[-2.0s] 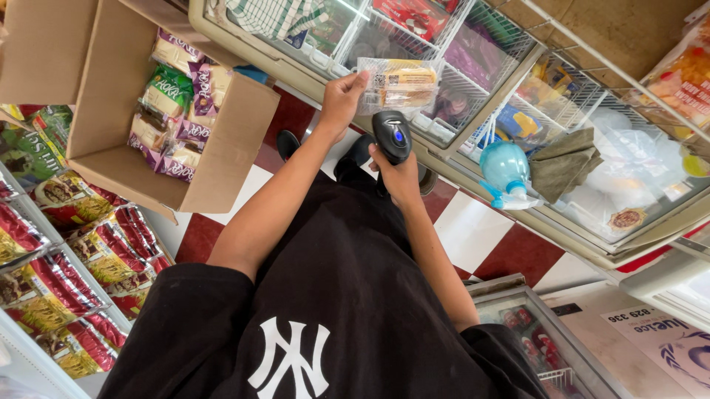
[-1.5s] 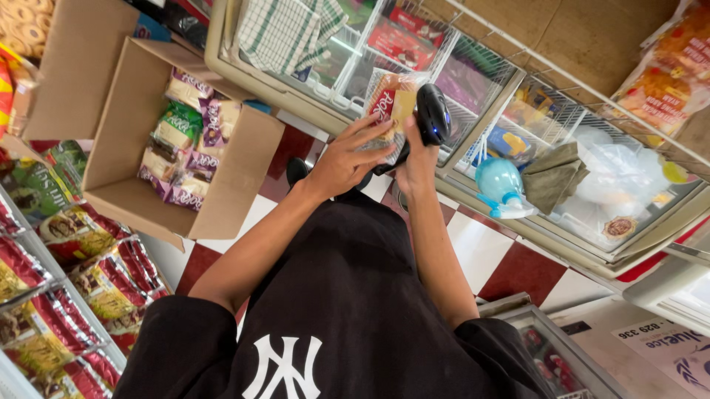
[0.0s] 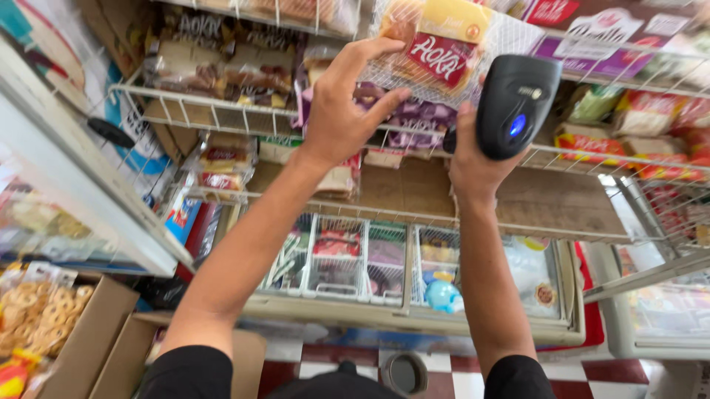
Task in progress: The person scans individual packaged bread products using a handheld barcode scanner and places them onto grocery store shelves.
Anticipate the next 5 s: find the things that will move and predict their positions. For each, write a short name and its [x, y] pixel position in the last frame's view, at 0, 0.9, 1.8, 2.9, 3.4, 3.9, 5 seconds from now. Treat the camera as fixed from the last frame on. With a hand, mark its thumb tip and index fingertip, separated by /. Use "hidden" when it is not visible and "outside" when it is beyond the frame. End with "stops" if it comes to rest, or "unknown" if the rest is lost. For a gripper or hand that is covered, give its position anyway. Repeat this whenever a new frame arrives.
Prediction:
black handheld barcode scanner: [513, 105] outside outside outside outside [321, 227] [236, 367]
yellow and red Aoka bread pack: [435, 44] outside outside outside outside hidden hidden
left hand: [407, 94]/[396, 46] outside outside outside outside [274, 240]/[272, 232] outside
right hand: [465, 107]/[491, 85] outside outside outside [428, 8]/outside [301, 238]/[302, 220] [227, 386]/[230, 377]

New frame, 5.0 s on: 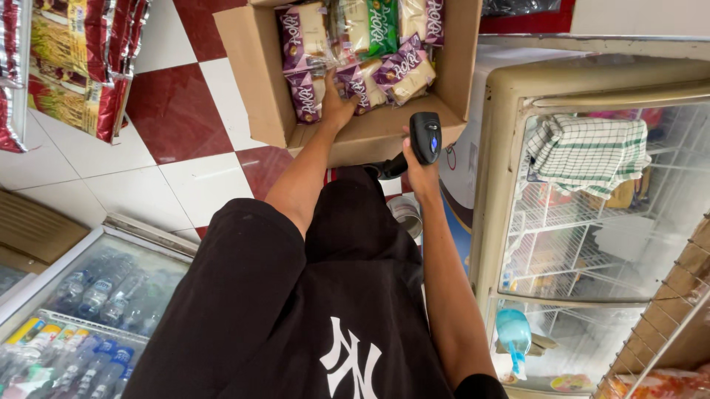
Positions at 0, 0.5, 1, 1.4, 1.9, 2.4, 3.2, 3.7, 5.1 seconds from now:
black handheld barcode scanner: [424, 137] [426, 140] [487, 136] [547, 175] [571, 210] [582, 216] [589, 235] [548, 238] [505, 134]
purple Aoka bread pack: [362, 85] [370, 89] [480, 120] [534, 168] [579, 233] [592, 245] [617, 271] [695, 278] [466, 182]
left hand: [360, 97]/[332, 63] [359, 80]/[354, 78] [440, 139]/[431, 138] [489, 169]/[497, 154] [506, 187]/[535, 119] [509, 196]/[528, 159] [502, 222]/[553, 187] [522, 188]/[569, 149] [408, 129]/[411, 90]
right hand: [405, 141]/[409, 128] [406, 142]/[409, 131] [466, 137]/[470, 119] [508, 168]/[520, 150] [532, 199]/[556, 191] [543, 202]/[570, 197] [552, 218]/[579, 217] [525, 233]/[529, 225] [457, 145]/[477, 120]

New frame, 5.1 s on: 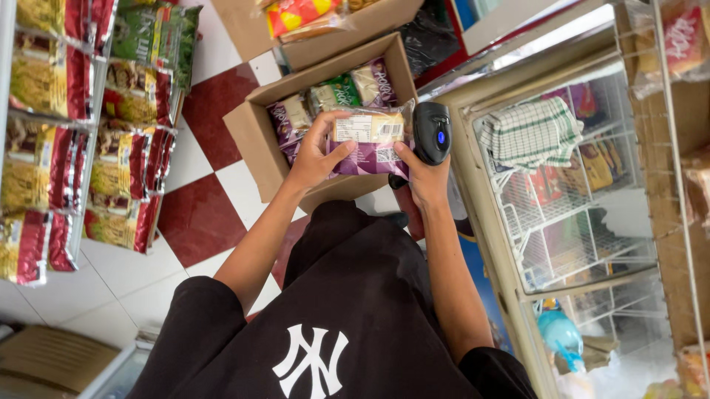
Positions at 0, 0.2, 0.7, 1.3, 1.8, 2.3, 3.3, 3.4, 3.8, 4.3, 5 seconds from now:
black handheld barcode scanner: [430, 132] [395, 130] [379, 140] [370, 142] [379, 144] [441, 146] [519, 169] [512, 160] [503, 138] [434, 113] [494, 110]
purple Aoka bread pack: [369, 141] [340, 142] [340, 153] [331, 156] [339, 156] [392, 150] [459, 158] [448, 151] [439, 129] [406, 89] [435, 96]
wide purple Aoka bread pack: [288, 117] [288, 117] [288, 117] [288, 117] [291, 118] [357, 115] [443, 116] [429, 106] [351, 90] [379, 105] [337, 92]
left hand: [354, 144]/[349, 116] [328, 144]/[304, 111] [304, 145]/[284, 134] [288, 133]/[277, 129] [292, 126]/[288, 124] [345, 120]/[331, 91] [441, 144]/[438, 103] [422, 125]/[424, 96] [332, 92]/[336, 80] [361, 97]/[345, 76] [310, 98]/[321, 97]
right hand: [396, 148]/[408, 128] [363, 148]/[374, 128] [353, 154]/[364, 143] [344, 157]/[354, 148] [353, 158]/[364, 149] [412, 154]/[423, 138] [480, 173]/[503, 154] [473, 163]/[498, 146] [461, 142]/[484, 119] [397, 118]/[416, 112] [446, 110]/[484, 102]

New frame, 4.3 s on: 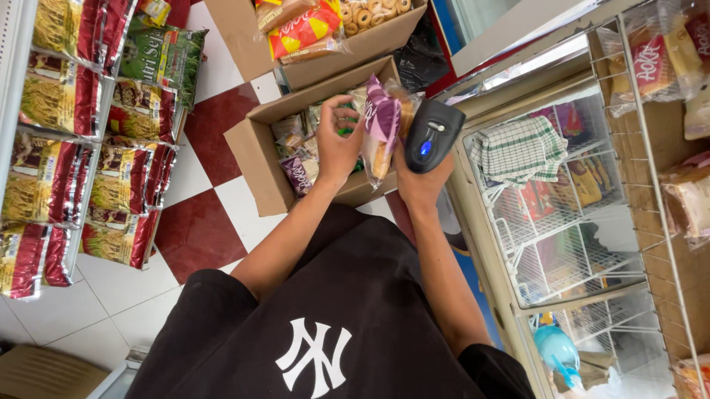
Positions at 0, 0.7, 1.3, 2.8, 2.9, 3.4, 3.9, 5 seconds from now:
black handheld barcode scanner: [432, 135] [486, 133] [457, 131] [450, 206] [474, 213] [539, 268] [561, 305] [613, 378]
purple Aoka bread pack: [406, 113] [432, 121] [403, 142] hidden hidden hidden [513, 204] [647, 276]
wide purple Aoka bread pack: [379, 129] [338, 116] [375, 115] [471, 142] [482, 152] [535, 234] [570, 275] [691, 370]
left hand: [365, 120]/[350, 101] [317, 119]/[327, 119] [352, 117]/[362, 122] [441, 142]/[449, 135] [451, 150]/[458, 141] [504, 216]/[509, 208] [504, 222]/[512, 203] [616, 315]/[653, 287]
right hand: [398, 139]/[415, 134] [442, 133]/[477, 126] [427, 135]/[436, 127] [424, 207]/[426, 210] [446, 211]/[448, 213] [517, 257]/[532, 254] [533, 280]/[545, 287] [592, 337]/[615, 347]

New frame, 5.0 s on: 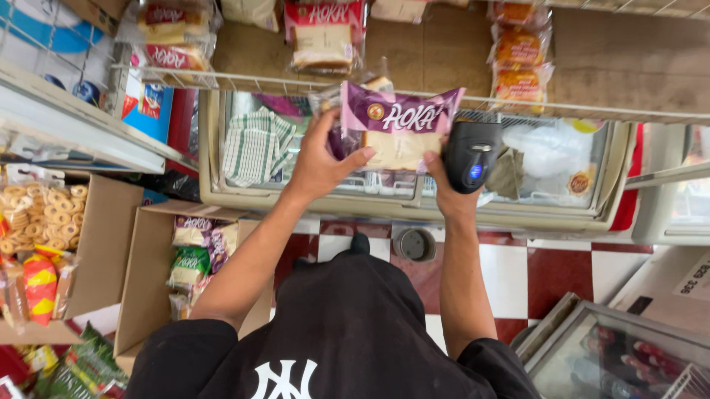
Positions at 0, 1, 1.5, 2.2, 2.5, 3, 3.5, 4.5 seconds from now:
black handheld barcode scanner: [472, 155] outside outside outside [520, 47] [513, 79] [493, 84] outside
purple Aoka bread pack: [338, 116] [405, 38] [399, 40] [385, 50] [403, 62] [418, 66] [404, 59] outside
wide purple Aoka bread pack: [399, 127] outside stops
left hand: [371, 150]/[355, 113] [403, 24]/outside [402, 11]/outside [391, 47]/outside [391, 53]/outside [388, 84]/[354, 6] [394, 96]/[394, 51] outside
right hand: [426, 158]/[445, 141] outside outside outside [473, 49]/[493, 30] [458, 91]/[493, 61] [450, 96]/[460, 70] outside

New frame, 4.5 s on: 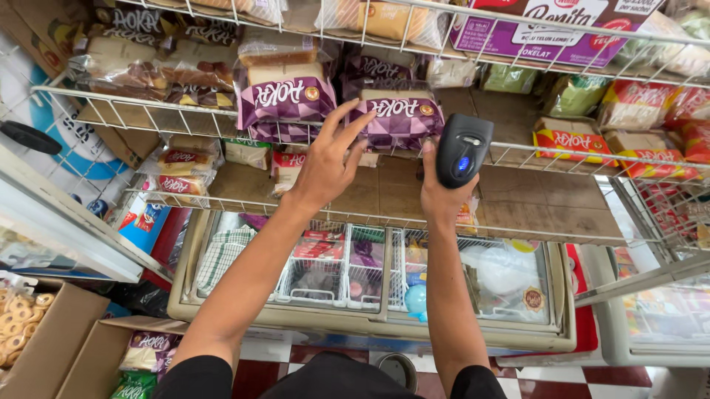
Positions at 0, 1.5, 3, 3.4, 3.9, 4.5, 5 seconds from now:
black handheld barcode scanner: [461, 150] [401, 186] outside [197, 376] [209, 310] [295, 273] [325, 271]
purple Aoka bread pack: [397, 114] [384, 94] hidden hidden hidden hidden hidden
purple Aoka bread pack: hidden outside outside outside [79, 362] [196, 297] [238, 283]
left hand: [370, 148]/[371, 113] [338, 204]/[328, 164] outside outside [153, 370]/[128, 354] [239, 326]/[239, 294] [268, 317]/[269, 286]
right hand: [430, 144]/[449, 138] [370, 185]/[413, 166] outside [183, 397]/[191, 388] [192, 339]/[200, 313] [271, 300]/[281, 276] [298, 294]/[311, 269]

